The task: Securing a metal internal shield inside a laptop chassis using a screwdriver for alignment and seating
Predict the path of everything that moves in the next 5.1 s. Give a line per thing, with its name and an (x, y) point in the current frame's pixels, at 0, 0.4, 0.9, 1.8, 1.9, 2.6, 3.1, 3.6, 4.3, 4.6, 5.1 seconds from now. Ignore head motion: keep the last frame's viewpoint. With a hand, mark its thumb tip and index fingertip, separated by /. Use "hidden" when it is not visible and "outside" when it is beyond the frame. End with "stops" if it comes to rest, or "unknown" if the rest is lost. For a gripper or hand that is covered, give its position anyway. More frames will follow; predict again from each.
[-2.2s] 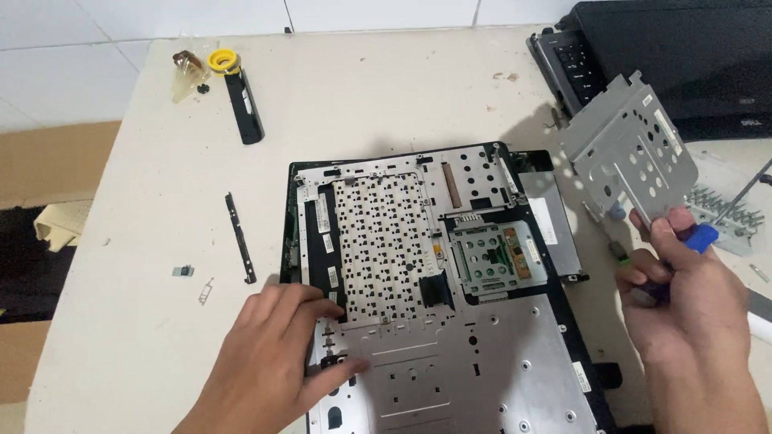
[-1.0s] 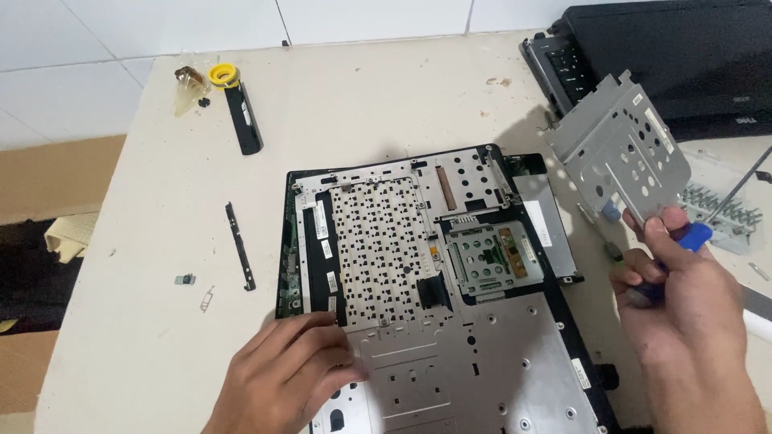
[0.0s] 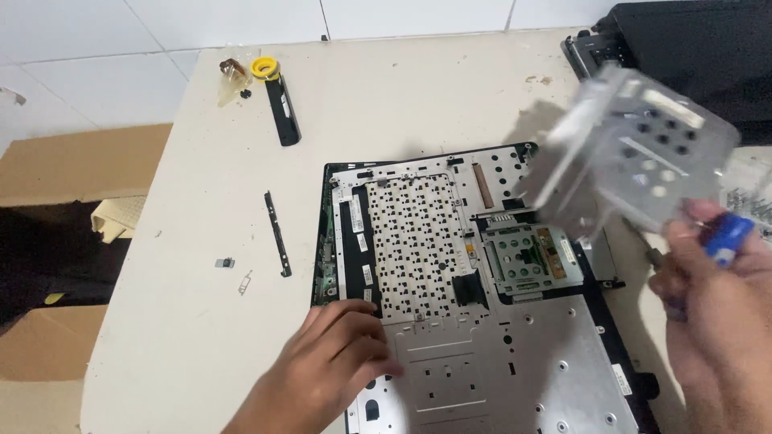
perforated metal shield plate: (633, 151) (476, 227) (422, 227) (411, 235) (411, 235) (410, 237) (409, 236) (414, 238) (418, 234) (444, 196) (534, 156)
blue-handled screwdriver: (735, 228) (579, 238) (519, 232) (492, 228) (492, 228) (485, 229) (482, 230) (496, 226) (502, 228) (534, 220) (616, 213)
left hand: (393, 363)/(394, 359) (394, 367)/(396, 361) (381, 334)/(360, 286) (355, 288)/(348, 258) (355, 288)/(347, 259) (360, 294)/(321, 243) (356, 292)/(331, 254) (371, 298)/(339, 247) (396, 325)/(382, 277) (378, 315)/(374, 275) (410, 326)/(420, 312)
right hand: (667, 233)/(689, 211) (535, 259)/(543, 234) (483, 253)/(489, 228) (458, 258)/(478, 206) (460, 258)/(481, 209) (457, 261)/(484, 220) (456, 257)/(475, 228) (464, 255)/(477, 220) (466, 255)/(484, 225) (499, 242)/(505, 223) (567, 214)/(589, 208)

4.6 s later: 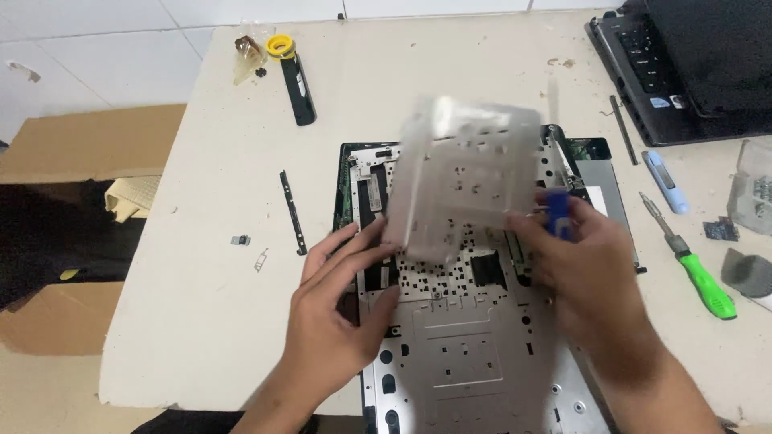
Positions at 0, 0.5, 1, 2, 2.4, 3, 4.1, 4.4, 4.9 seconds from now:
perforated metal shield plate: (464, 175) (559, 136) (597, 141) (670, 159) (653, 127) (422, 269) (429, 249) (449, 228) (420, 197)
blue-handled screwdriver: (557, 200) (643, 194) (666, 218) (693, 251) (692, 229) (541, 238) (547, 220) (589, 188) (573, 198)
left hand: (397, 291)/(395, 250) (429, 303)/(440, 289) (401, 284)/(431, 293) (415, 309)/(401, 320) (446, 274)/(413, 308) (374, 239)/(362, 194) (363, 222)/(336, 175) (356, 249)/(367, 216) (377, 214)/(368, 265)
right hand: (521, 222)/(526, 204) (591, 196)/(615, 189) (611, 212)/(641, 209) (653, 222)/(643, 223) (632, 214)/(640, 230) (496, 239)/(496, 221) (512, 236)/(492, 218) (561, 190)/(508, 185) (526, 216)/(512, 188)

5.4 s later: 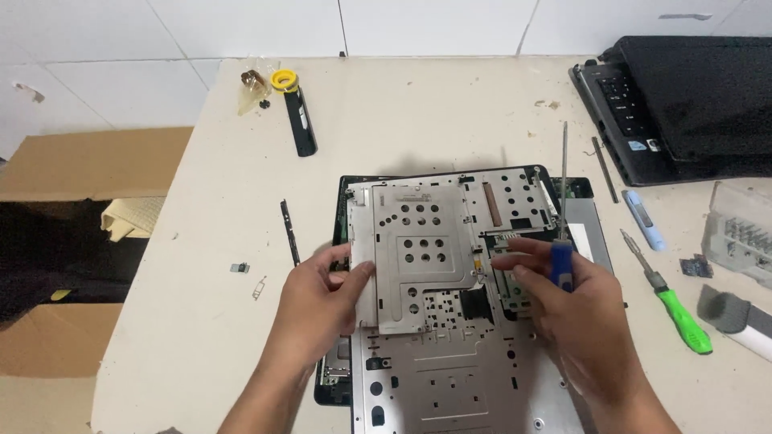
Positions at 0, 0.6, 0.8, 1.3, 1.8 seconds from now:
blue-handled screwdriver: (562, 251) (574, 251) (573, 251) (570, 253) (542, 254)
left hand: (368, 264)/(358, 249) (375, 261)/(349, 234) (382, 265)/(349, 231) (385, 263)/(347, 233) (384, 268)/(343, 237)
right hand: (518, 269)/(506, 244) (529, 270)/(523, 250) (528, 272)/(521, 249) (527, 274)/(517, 252) (497, 275)/(497, 256)

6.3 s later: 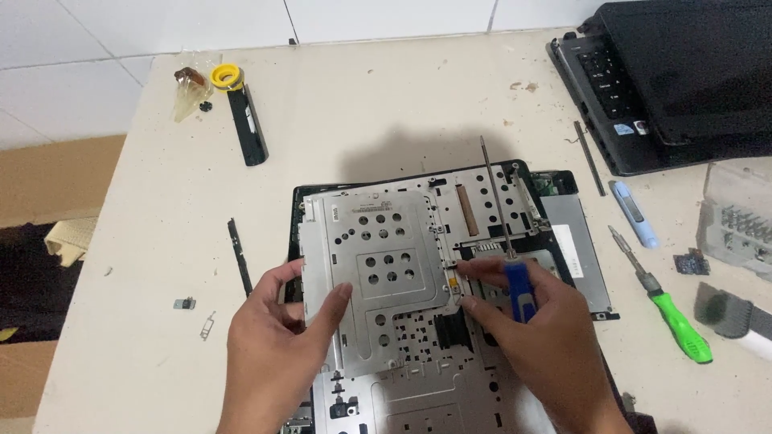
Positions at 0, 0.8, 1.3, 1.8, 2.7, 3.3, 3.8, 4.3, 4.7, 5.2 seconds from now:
blue-handled screwdriver: hidden hidden (517, 271) (518, 271) (521, 270) (593, 321) (559, 411) (524, 386) (505, 401) (507, 410)
left hand: (343, 285)/(306, 258) (341, 290)/(303, 262) (293, 291)/(312, 263) (352, 300)/(300, 262) (358, 298)/(298, 263) (359, 300)/(308, 271) (371, 299)/(310, 253) stops

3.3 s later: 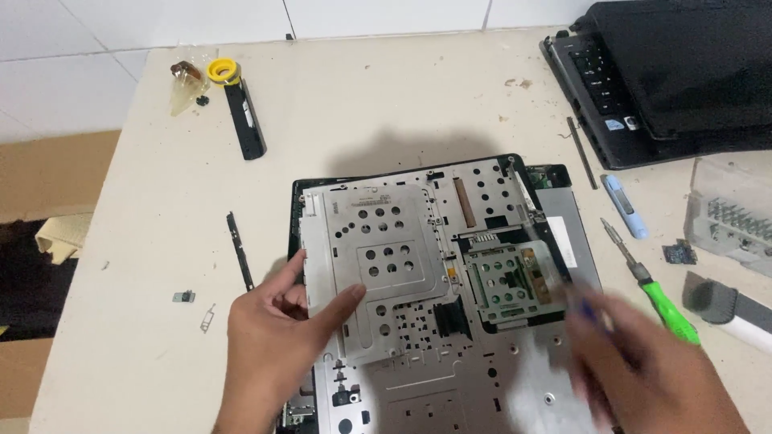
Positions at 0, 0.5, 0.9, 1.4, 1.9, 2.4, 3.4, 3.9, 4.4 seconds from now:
perforated metal shield plate: (375, 265) (385, 262) (385, 261) (385, 265) (385, 262) (397, 260) (399, 255) stops
blue-handled screwdriver: (584, 307) (552, 394) (519, 371) (500, 388) (502, 398) (509, 396) (510, 400) (510, 397) (531, 411)
laptop top case with metal keyboard backing: (457, 345) (467, 343) (469, 340) (468, 342) (467, 338) (475, 330) (475, 328) stops
left hand: (359, 288)/(307, 262) (370, 288)/(309, 244) (370, 289)/(310, 244) (371, 292)/(310, 246) (373, 289)/(306, 246) (387, 284)/(321, 244) (391, 277)/(324, 240) (389, 277)/(323, 237) (387, 276)/(324, 232)
right hand: (542, 316)/(543, 316) outside/(508, 410) outside/(479, 403) (494, 415)/(502, 370) (490, 402)/(504, 379) (480, 382)/(494, 357) (500, 389)/(512, 365) (516, 369)/(527, 342) (557, 362)/(565, 331)

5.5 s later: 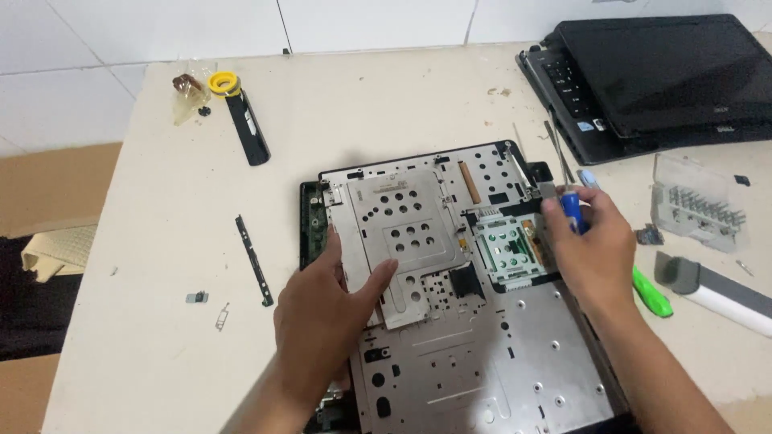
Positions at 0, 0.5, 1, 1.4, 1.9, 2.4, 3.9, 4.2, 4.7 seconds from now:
left hand: (393, 261)/(330, 226) (398, 262)/(330, 228) (396, 265)/(328, 228) (396, 264)/(333, 218) (393, 269)/(323, 220) (391, 273)/(323, 224) (380, 280)/(323, 226) stops
right hand: (549, 201)/(566, 195) (532, 222)/(562, 208) (533, 220)/(563, 209) (530, 220)/(561, 213) (529, 221)/(551, 219) (529, 223)/(552, 220) (530, 222)/(548, 215) (528, 223)/(544, 215) (529, 224)/(541, 223)

